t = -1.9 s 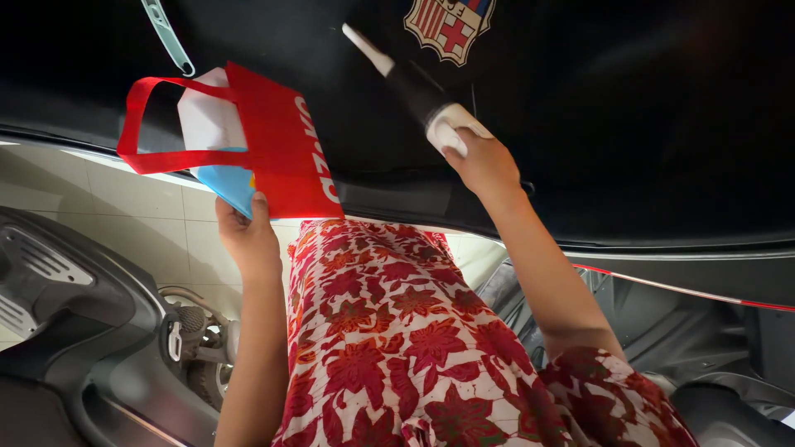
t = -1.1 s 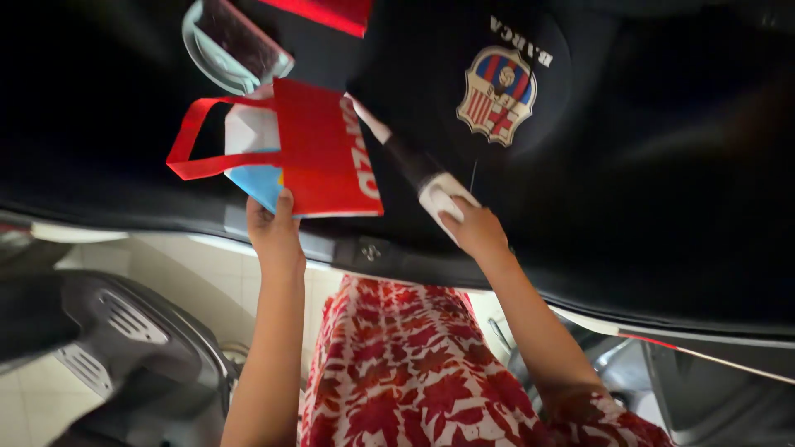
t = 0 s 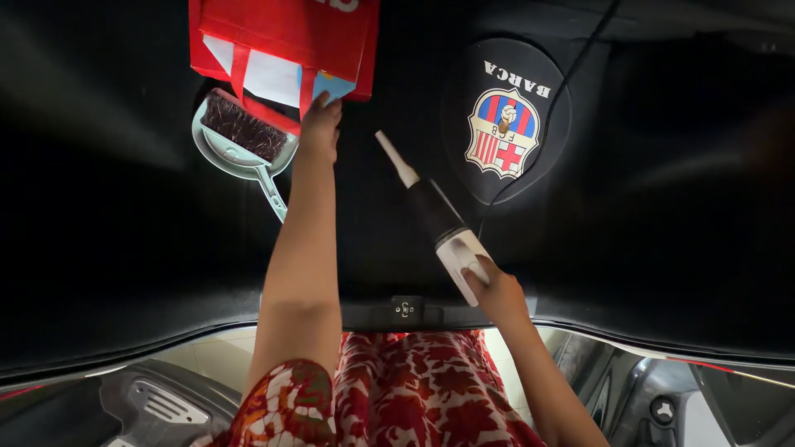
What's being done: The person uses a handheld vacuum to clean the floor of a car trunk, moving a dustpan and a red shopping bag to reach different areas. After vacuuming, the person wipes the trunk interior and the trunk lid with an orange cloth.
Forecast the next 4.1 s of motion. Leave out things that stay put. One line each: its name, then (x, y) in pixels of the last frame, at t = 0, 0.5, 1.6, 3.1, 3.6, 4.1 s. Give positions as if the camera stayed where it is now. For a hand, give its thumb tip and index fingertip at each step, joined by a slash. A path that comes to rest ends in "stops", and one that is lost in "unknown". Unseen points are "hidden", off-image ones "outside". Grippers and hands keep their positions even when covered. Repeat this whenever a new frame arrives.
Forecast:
red shopping bag: (283, 43) (298, 117) stops
white and black handheld vacuum: (445, 226) (450, 179) (547, 313) (460, 301) (445, 267) (482, 235)
left hand: (337, 104)/(330, 94) (353, 279)/(352, 261) (379, 334)/(378, 317) (344, 357)/(341, 340) (343, 356)/(339, 340) (346, 352)/(344, 336)
right hand: (466, 272)/(479, 255) (452, 225)/(466, 208) (569, 354)/(563, 324) (492, 339)/(488, 313) (484, 287)/(488, 281) (504, 269)/(502, 272)

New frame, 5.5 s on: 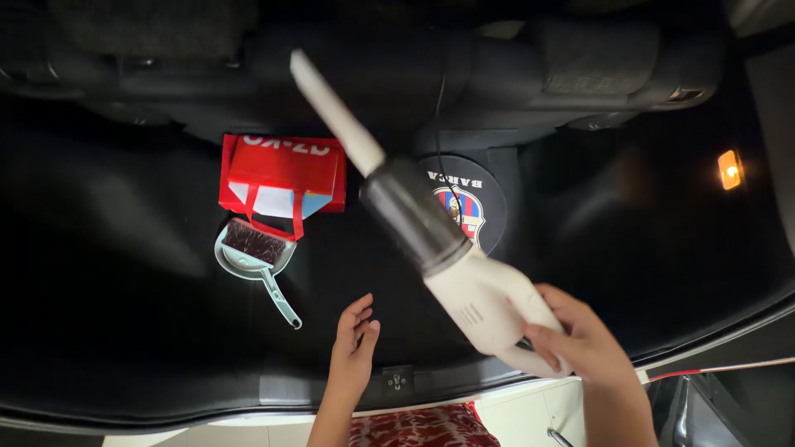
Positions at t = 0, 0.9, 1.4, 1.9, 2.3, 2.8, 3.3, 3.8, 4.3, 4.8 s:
white and black handheld vacuum: (435, 242) (436, 32) (459, 17) outside outside hidden hidden hidden hidden hidden
left hand: (376, 323)/(370, 299) (443, 148)/(400, 101) (434, 120)/(412, 85) (401, 108)/(373, 78) (388, 105)/(368, 78) (413, 56)/outside (417, 62)/outside (406, 69)/outside (402, 74)/(406, 3) (394, 89)/(406, 16)
right hand: (525, 328)/(510, 303) outside (477, 34)/outside unknown

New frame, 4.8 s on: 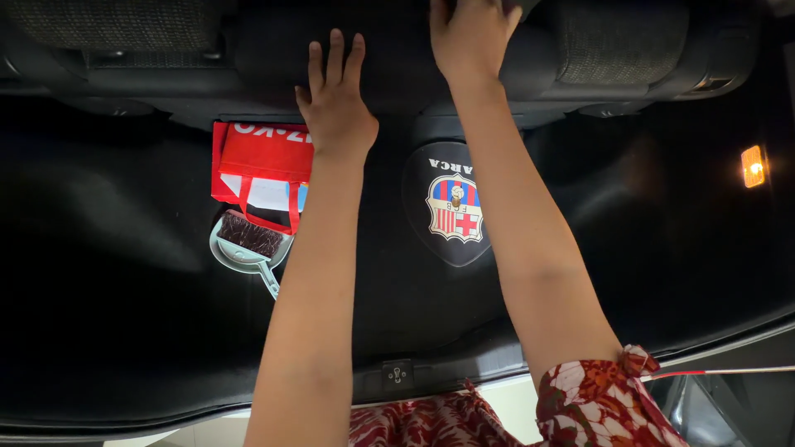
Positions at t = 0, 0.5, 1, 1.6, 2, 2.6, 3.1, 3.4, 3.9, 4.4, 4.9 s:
orange cloth: hidden hidden hidden hidden hidden hidden (346, 337) (370, 365) (347, 347) (263, 333) (366, 327)
black trunk floor mat: (395, 261) (395, 261) (395, 261) (335, 253) (323, 266) (343, 264) (351, 267) (369, 266) (426, 250) stops
left hand: (352, 110)/(358, 38) (338, 195)/(340, 163) (331, 345)/(327, 329) (331, 353)/(324, 338) (311, 334)/(318, 333) (309, 321)/(319, 329) (312, 332)/(314, 326) (331, 330)/(329, 329) (330, 341)/(332, 332) (291, 408)/(278, 398) (307, 406)/(299, 391)
right hand: (439, 1)/outside (421, 192)/(413, 187) (379, 301)/(376, 297) (371, 313)/(377, 310) (364, 304)/(373, 301) (358, 331)/(355, 324) (361, 345)/(356, 341) (395, 381)/(386, 375) (372, 372)/(362, 372) (258, 345)/(254, 325) (350, 353)/(345, 324)

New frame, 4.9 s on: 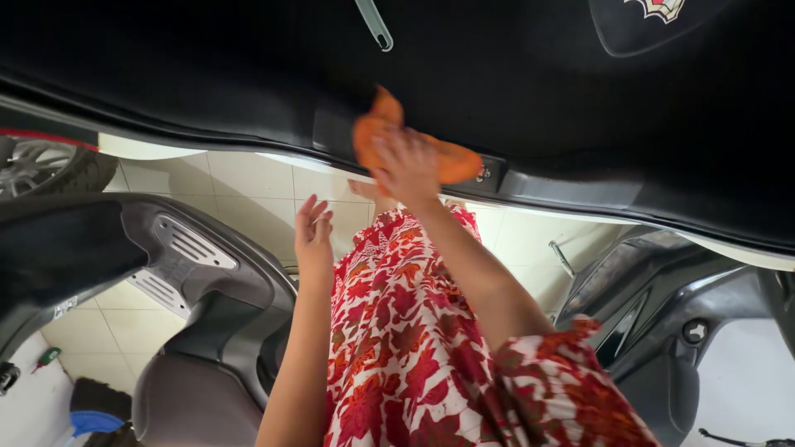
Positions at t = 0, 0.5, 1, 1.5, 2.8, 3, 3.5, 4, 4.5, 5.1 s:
orange cloth: (404, 145) (389, 125) (438, 141) (373, 108) (462, 171) (455, 147) (446, 171) (478, 166) (467, 156) (522, 158)
left hand: (322, 215)/(314, 196) (343, 206)/(339, 188) (344, 208)/(342, 190) (350, 206)/(343, 187) (349, 203)/(340, 180) (373, 195)/(366, 170) (416, 181)/(394, 130) (417, 171)/(391, 127) (422, 164)/(392, 121) (407, 167)/(378, 127)
right hand: (377, 170)/(379, 135) (348, 142)/(362, 101) (411, 128)/(407, 129) (353, 108)/(355, 93) (457, 198)/(439, 179) (433, 173)/(446, 144) (457, 203)/(458, 177) (457, 195)/(463, 174) (442, 186)/(447, 169) (508, 176)/(519, 158)

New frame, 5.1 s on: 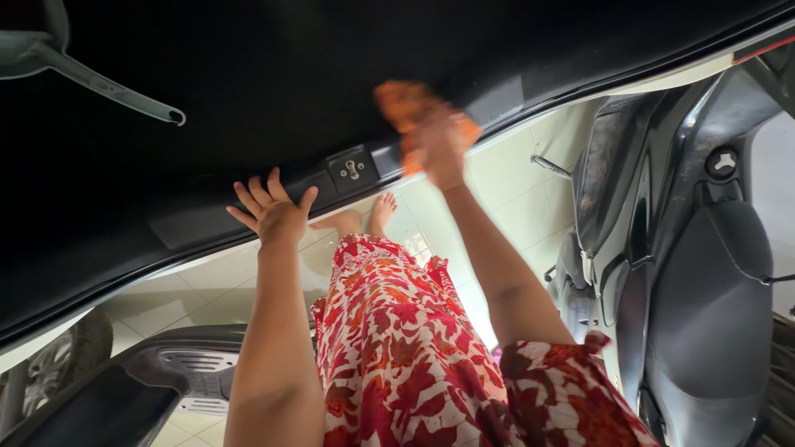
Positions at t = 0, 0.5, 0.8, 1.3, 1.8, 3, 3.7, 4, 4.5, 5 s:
orange cloth: (420, 119) (405, 120) (405, 108) (504, 73) (563, 74) (673, 53) outside outside outside outside
left hand: (315, 190)/(271, 169) (311, 189)/(271, 173) (307, 189)/(264, 172) (343, 188)/(324, 159) (392, 188)/(374, 149) (371, 180)/(352, 139) (388, 146)/(373, 105) (402, 131)/(387, 89) (397, 116)/(383, 75) (403, 99)/(388, 57)
right hand: (417, 142)/(417, 121) (383, 131)/(392, 121) (385, 106)/(397, 76) (470, 111)/(486, 79) (554, 104)/(558, 65) (619, 65)/(655, 41) outside unknown

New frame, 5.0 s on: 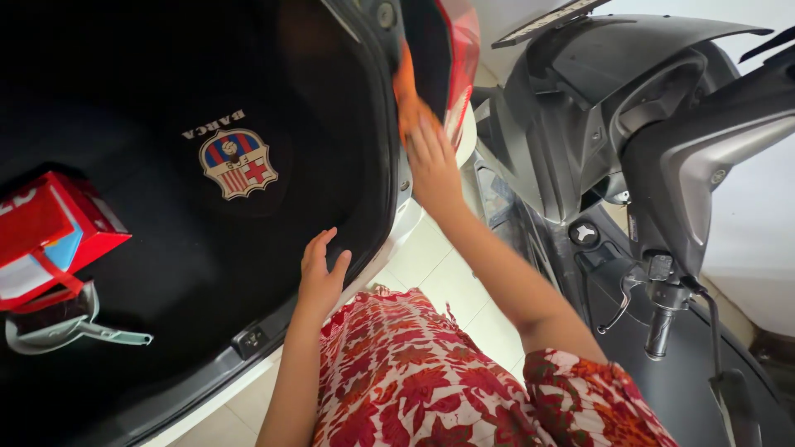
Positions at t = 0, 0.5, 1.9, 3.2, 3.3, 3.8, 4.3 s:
orange cloth: (407, 97) (409, 34) outside outside outside outside outside
left hand: (348, 253)/(335, 229) (340, 258)/(327, 236) (315, 236)/(302, 216) (297, 247)/(283, 226) (292, 249)/(278, 228) (277, 263)/(261, 241) (274, 272)/(259, 249)
right hand: (414, 158)/(409, 134) (405, 74)/(410, 30) outside outside outside outside outside

